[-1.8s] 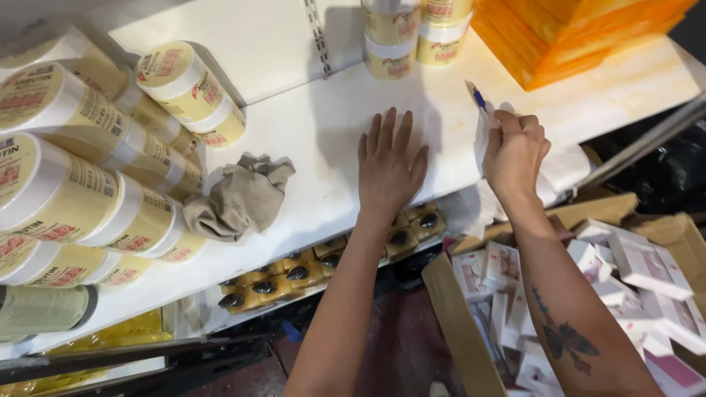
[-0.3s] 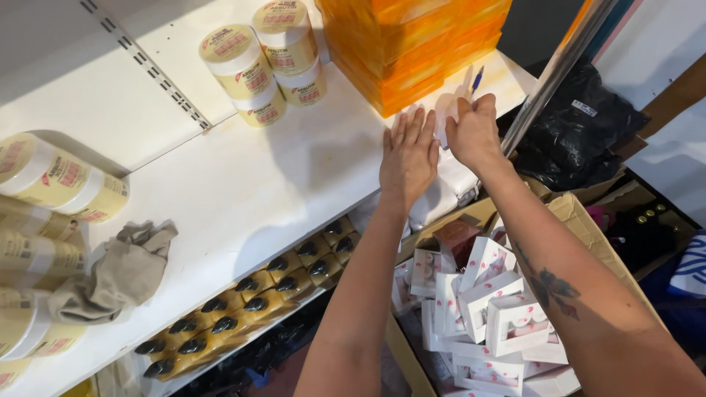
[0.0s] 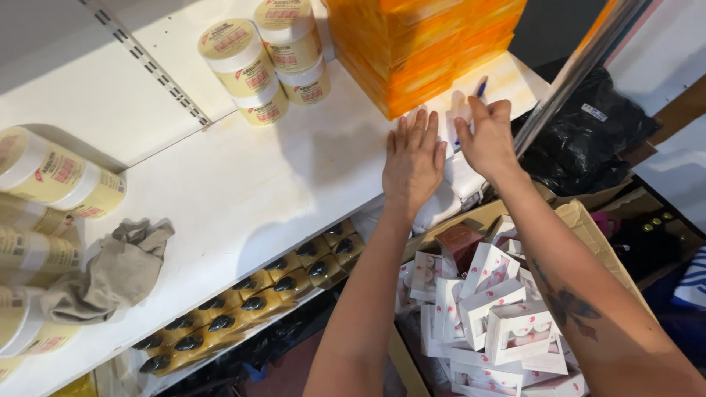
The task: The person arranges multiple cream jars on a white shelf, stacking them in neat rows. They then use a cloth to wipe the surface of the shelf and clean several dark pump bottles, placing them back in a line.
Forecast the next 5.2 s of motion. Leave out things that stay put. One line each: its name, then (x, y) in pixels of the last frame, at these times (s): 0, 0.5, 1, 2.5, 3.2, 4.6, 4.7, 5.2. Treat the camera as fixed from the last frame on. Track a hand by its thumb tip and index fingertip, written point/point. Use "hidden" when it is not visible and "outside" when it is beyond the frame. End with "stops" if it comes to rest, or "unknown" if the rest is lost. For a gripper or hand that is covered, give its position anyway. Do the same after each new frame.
blue and white pen: (477, 97) hidden hidden hidden (475, 120) stops
yellow cream jar: (35, 168) (35, 168) (35, 168) (305, 99) (313, 108) (319, 115) stops
yellow cream jar: (94, 193) (94, 193) (94, 193) (68, 197) (89, 191) (258, 139) stops
left hand: (444, 144)/(432, 114) (285, 174)/(261, 147) (105, 217)/(62, 207) (111, 205)/(41, 201) (125, 206)/(75, 205) (89, 287)/(13, 303) (24, 328)/outside outside
right hand: (457, 123)/(471, 98) (444, 118)/(464, 89) (158, 187)/(146, 144) (290, 126)/(322, 95) (294, 123)/(328, 101) (246, 150)/(255, 114) (233, 171)/(238, 126) outside

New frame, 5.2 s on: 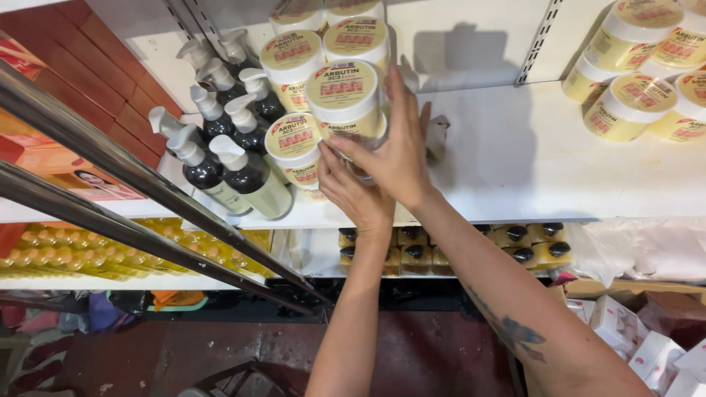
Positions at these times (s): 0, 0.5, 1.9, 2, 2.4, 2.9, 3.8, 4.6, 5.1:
yellow cream jar: (346, 103) (475, 94) outside outside outside outside outside stops
yellow cream jar: (362, 149) (367, 131) (696, 97) outside outside (699, 79) (680, 84) stops
yellow cream jar: (297, 147) (297, 147) (297, 147) (297, 147) (297, 147) (297, 147) (297, 147) (320, 149) (340, 157)
yellow cream jar: (356, 46) (356, 46) (356, 46) (356, 46) (356, 46) (356, 46) (356, 46) (356, 46) (428, 66)
left hand: (380, 156)/(318, 145) (404, 142)/(335, 120) outside outside outside/(702, 70) outside/(691, 79) (623, 174)/(593, 133) (353, 164)/(305, 138) (376, 177)/(331, 151)
right hand: (332, 143)/(397, 66) (443, 127)/(525, 74) outside outside outside outside (633, 167)/outside (373, 110)/(436, 46) (406, 101)/(460, 50)

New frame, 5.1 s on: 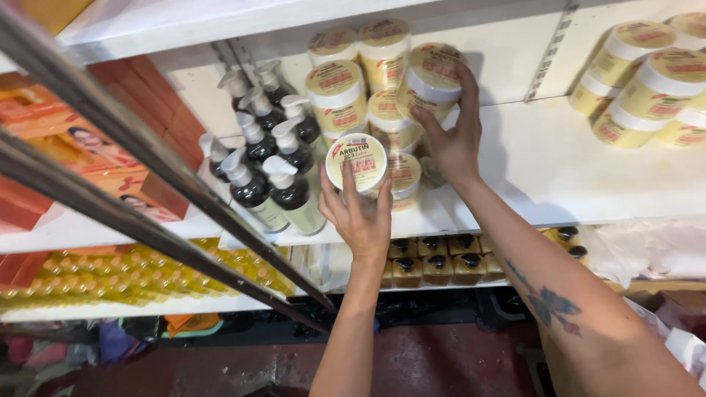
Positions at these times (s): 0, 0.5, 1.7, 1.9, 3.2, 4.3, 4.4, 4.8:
yellow cream jar: (356, 167) (536, 167) (678, 165) (678, 167) (671, 176) stops
yellow cream jar: (434, 81) (665, 136) outside outside outside stops
yellow cream jar: (358, 194) (358, 194) (358, 194) (358, 194) (358, 194) (341, 193) (342, 194) (441, 188)
yellow cream jar: (403, 179) (403, 179) (403, 179) (403, 179) (403, 179) (389, 196) (396, 203) (542, 196)
left hand: (389, 184)/(347, 162) (556, 201)/(532, 156) (685, 197)/(643, 143) (688, 196)/(642, 147) (381, 222)/(344, 199) (361, 216)/(328, 189) (362, 220)/(330, 192) (456, 220)/(426, 191)
right hand: (413, 113)/(462, 65) (622, 166)/(697, 134) outside outside (429, 220)/(462, 169) (383, 221)/(406, 183) (388, 230)/(412, 190) (517, 229)/(560, 186)

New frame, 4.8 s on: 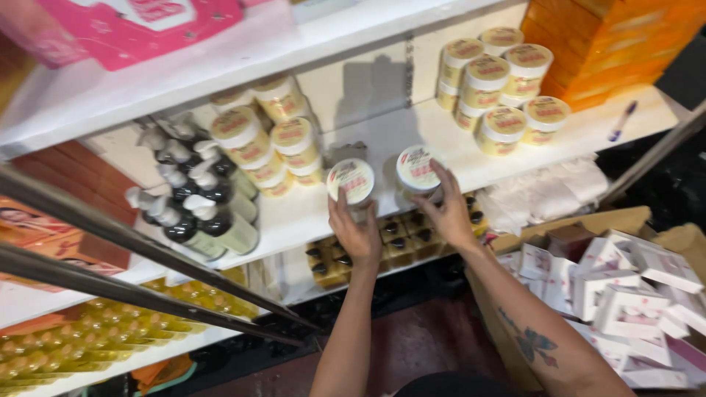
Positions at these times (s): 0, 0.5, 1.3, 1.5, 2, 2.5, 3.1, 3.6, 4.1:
crumpled beige cloth: (352, 165) (352, 165) (352, 165) (352, 165) (352, 165) (353, 162) (363, 134) stops
yellow cream jar: (351, 183) (515, 119) (524, 109) (522, 108) stops
yellow cream jar: (420, 171) (582, 113) (563, 101) (561, 99) stops
yellow cream jar: (239, 136) (239, 136) (239, 136) (239, 136) (239, 136) (239, 136) (244, 130) (248, 133) (369, 109)
yellow cream jar: (295, 142) (295, 142) (295, 142) (295, 142) (295, 142) (295, 142) (298, 136) (314, 125) (450, 90)
left hand: (372, 205)/(340, 188) (528, 149)/(505, 114) (538, 134)/(503, 107) (538, 132)/(493, 106) (446, 173)/(413, 162) (315, 197)/(280, 192) (278, 145)/(226, 148) (278, 139)/(224, 143) (394, 130)/(356, 114)
right hand: (415, 200)/(433, 161) (566, 143)/(602, 99) (555, 126)/(588, 80) (552, 124)/(595, 75) (539, 156)/(590, 128) (358, 208)/(349, 190) (305, 168)/(322, 117) (319, 148)/(336, 108) (457, 101)/(475, 68)

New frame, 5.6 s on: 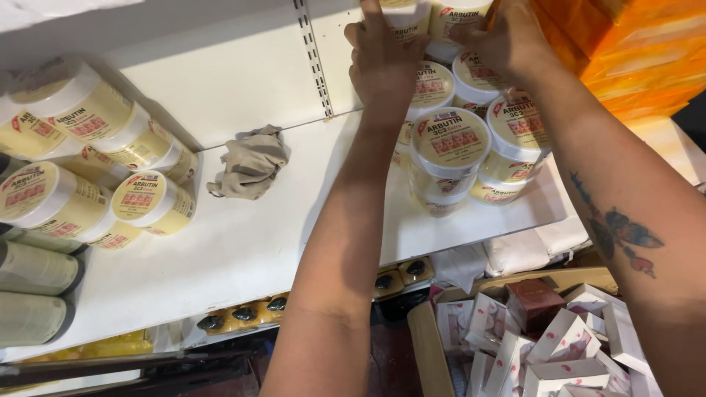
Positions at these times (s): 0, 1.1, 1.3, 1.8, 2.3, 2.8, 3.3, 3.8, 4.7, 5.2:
yellow cream jar: (397, 17) hidden hidden hidden hidden (372, 19) stops
yellow cream jar: (461, 19) hidden hidden hidden hidden hidden outside stops
yellow cream jar: (53, 201) (27, 203) (36, 200) (64, 204) (145, 188) (376, 79) (399, 63) (401, 61) hidden hidden
yellow cream jar: (152, 203) (133, 201) (147, 198) (158, 203) (291, 138) (470, 65) (475, 53) (473, 48) hidden hidden
yellow cream jar: (113, 232) (113, 232) (113, 232) (113, 232) (113, 232) (113, 232) (113, 232) (113, 232) (62, 219) (97, 206)
yellow cream jar: (72, 101) (72, 101) (72, 101) (72, 101) (72, 101) (72, 101) (72, 101) (72, 101) (72, 101) (58, 127)
left hand: (425, 39)/outside (101, 216)/(9, 228) (104, 211)/(10, 223) (128, 218)/(31, 217) (211, 207)/(95, 198) (419, 119)/(338, 67) (433, 98)/(369, 46) (431, 95)/(372, 47) (98, 232)/(13, 237) (121, 222)/(57, 210)
right hand: (453, 39)/(466, 29) (140, 232)/(130, 171) (149, 230)/(159, 170) (158, 234)/(171, 186) (286, 189)/(320, 122) (450, 98)/(505, 34) (459, 87)/(501, 20) (462, 89)/outside (180, 202)/(163, 147) (80, 146)/(84, 96)

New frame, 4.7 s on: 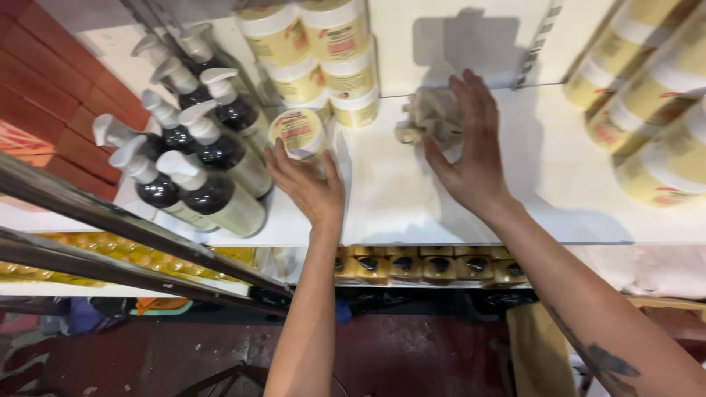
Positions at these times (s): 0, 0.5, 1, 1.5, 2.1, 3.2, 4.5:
yellow cream jar: (298, 136) (318, 131) (324, 131) (333, 131) (530, 117) outside hidden
yellow cream jar: (334, 26) (339, 49) (350, 45) (401, 115) outside outside hidden
left hand: (326, 154)/(275, 140) (339, 150)/(303, 125) (343, 152)/(307, 125) (352, 148)/(312, 126) (563, 158)/(521, 112) outside (355, 130)/(311, 113)
right hand: (427, 140)/(456, 81) (340, 71)/(377, 22) (347, 82)/(385, 39) (393, 155)/(432, 113) (658, 148)/outside outside (354, 94)/(390, 34)

